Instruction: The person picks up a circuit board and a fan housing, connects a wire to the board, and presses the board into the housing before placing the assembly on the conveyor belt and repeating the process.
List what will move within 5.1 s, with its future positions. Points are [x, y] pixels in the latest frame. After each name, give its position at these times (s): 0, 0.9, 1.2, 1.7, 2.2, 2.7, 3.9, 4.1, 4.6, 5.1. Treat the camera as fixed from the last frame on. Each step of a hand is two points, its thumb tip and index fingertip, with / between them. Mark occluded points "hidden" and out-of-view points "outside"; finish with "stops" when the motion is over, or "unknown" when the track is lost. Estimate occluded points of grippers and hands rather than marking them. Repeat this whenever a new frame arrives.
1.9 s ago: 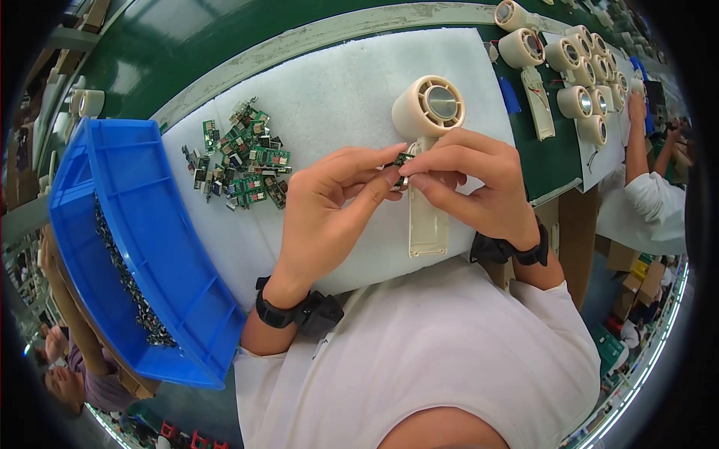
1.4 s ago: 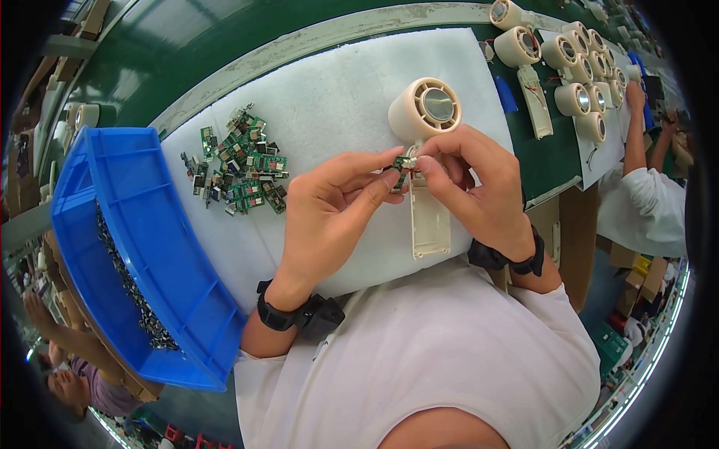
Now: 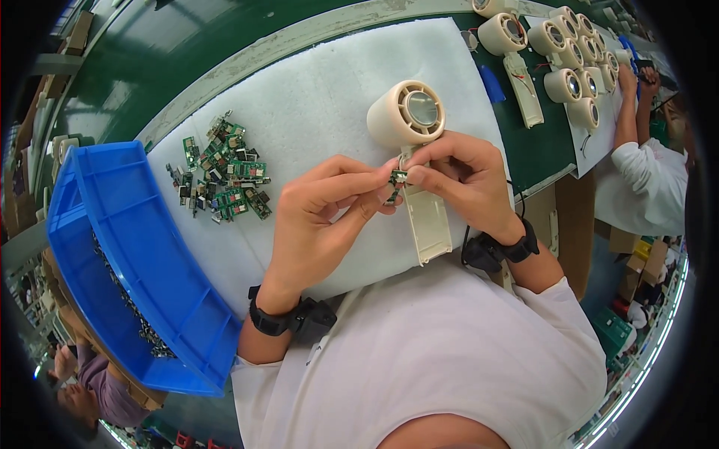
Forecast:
cream handheld fan housing: [412, 146] outside [114, 63] stops
small green circuit board: [397, 182] [102, 72] stops
cream handheld fan housing: hidden outside outside hidden [412, 148] [403, 149] [389, 141] [389, 144] [391, 141] [392, 138]
small green circuit board: hidden hidden hidden hidden [320, 137] [403, 244] [334, 121] [323, 117] stops
left hand: [376, 200]/[398, 165] [244, 126]/[224, 110] [251, 129]/[238, 113] [254, 134]/[233, 107] [319, 145]/[308, 128] [397, 241]/[389, 224] [357, 167]/[355, 138] [361, 173]/[358, 151] [366, 176]/[346, 180] [367, 178]/[344, 193]
right hand: [411, 177]/[409, 167] outside outside unknown

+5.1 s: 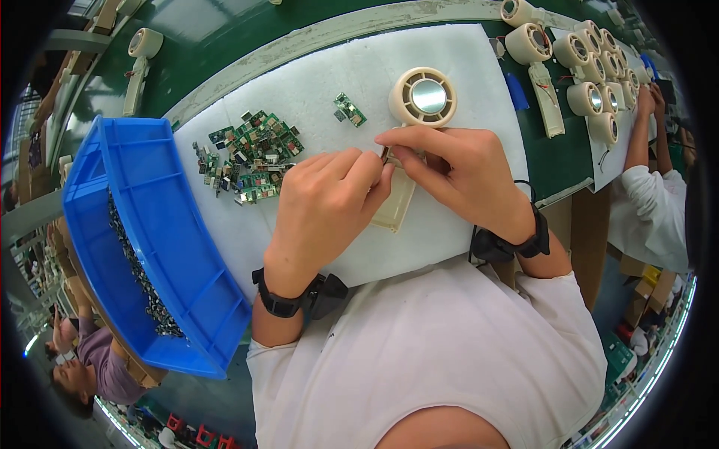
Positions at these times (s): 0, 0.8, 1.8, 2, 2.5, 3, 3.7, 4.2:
left hand: [387, 171]/[364, 183] [385, 177]/[366, 194] [377, 169]/[360, 170] [376, 168]/[360, 165] [367, 165]/[355, 165] [357, 161]/[347, 155] [360, 159]/[350, 151] [364, 160]/[357, 153]

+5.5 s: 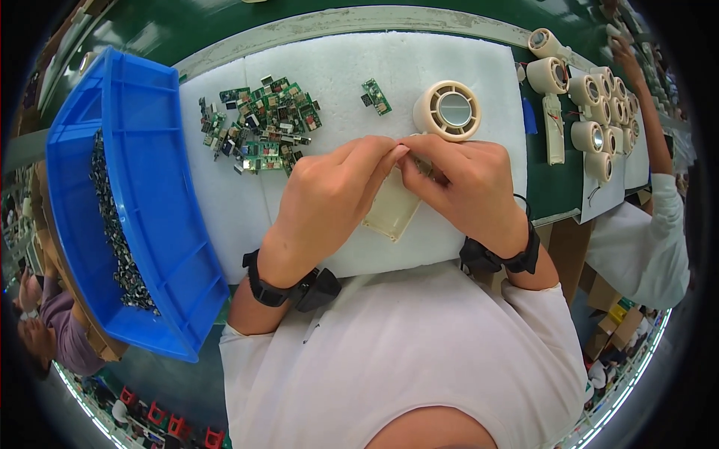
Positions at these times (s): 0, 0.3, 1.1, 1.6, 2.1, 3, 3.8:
cream handheld fan housing: [427, 137] [429, 139] [418, 153] [419, 155] [423, 159] [419, 158] [416, 161]
left hand: [395, 159]/[391, 150] [402, 169]/[382, 163] [375, 207]/[377, 201] [374, 203]/[379, 196] [382, 197]/[379, 193] [379, 201]/[380, 192] [378, 208]/[380, 196]
right hand: [405, 161]/[404, 149] [405, 164]/[399, 149] [422, 150]/[414, 142] [430, 140]/[416, 133] [436, 136]/[423, 137] [431, 143]/[426, 139] [427, 143]/[421, 138]

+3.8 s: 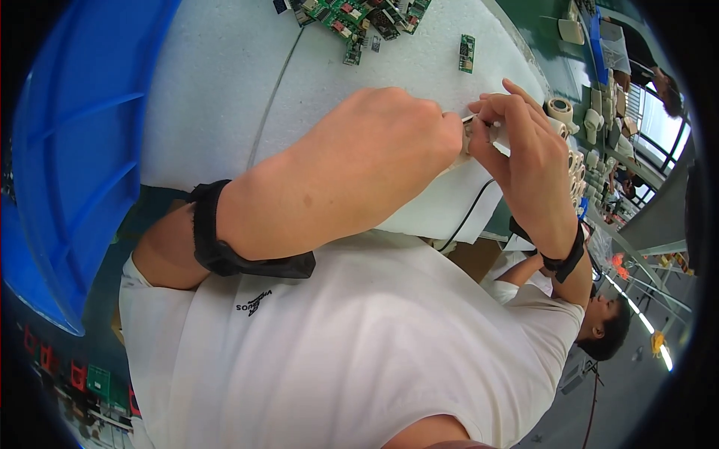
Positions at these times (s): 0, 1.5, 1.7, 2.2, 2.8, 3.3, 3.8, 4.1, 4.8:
cream handheld fan housing: [483, 134] [481, 145] [494, 130] [509, 136] stops
small green circuit board: [466, 54] hidden [474, 63] [506, 88] [504, 106] [503, 121] [528, 120] [506, 155] [451, 252]
cream handheld fan housing: hidden hidden hidden hidden hidden hidden [642, 113] [483, 213] [465, 170]
left hand: [397, 154]/[414, 142] [435, 64]/[462, 54] [436, 60]/[469, 53] [490, 77]/[505, 68] [473, 108]/[480, 87] [496, 135]/[508, 120] [513, 131]/[526, 115] [476, 156]/[502, 150] [423, 250]/[448, 251]
right hand: [478, 123]/[487, 117] [482, 124]/[491, 105] [471, 138]/[488, 123] [553, 72]/[560, 51] unknown

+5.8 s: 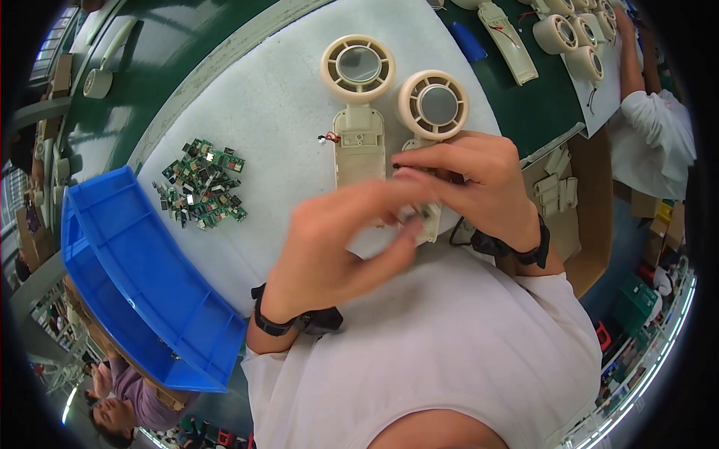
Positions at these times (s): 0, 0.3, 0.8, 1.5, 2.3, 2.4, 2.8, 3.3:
small green circuit board: [411, 214] [378, 167] [393, 171] [388, 174] [380, 146] [374, 149] [380, 157] [377, 164]
cream handheld fan housing: [425, 144] [427, 145] [428, 140] [420, 136] [409, 124] [410, 121] [414, 122] [405, 140]
left hand: [409, 233]/[430, 203] [368, 182]/[378, 151] [372, 185]/[389, 150] [369, 189]/[389, 153] [362, 171]/[373, 132] [361, 171]/[364, 132] [371, 172]/[374, 134] [364, 174]/[374, 139]
right hand: [409, 177]/[402, 159] [411, 181]/[404, 167] [416, 181]/[414, 169] [410, 175]/[404, 165] [397, 161]/[391, 141] [400, 153]/[396, 128] [400, 165]/[408, 121] [395, 173]/[405, 143]

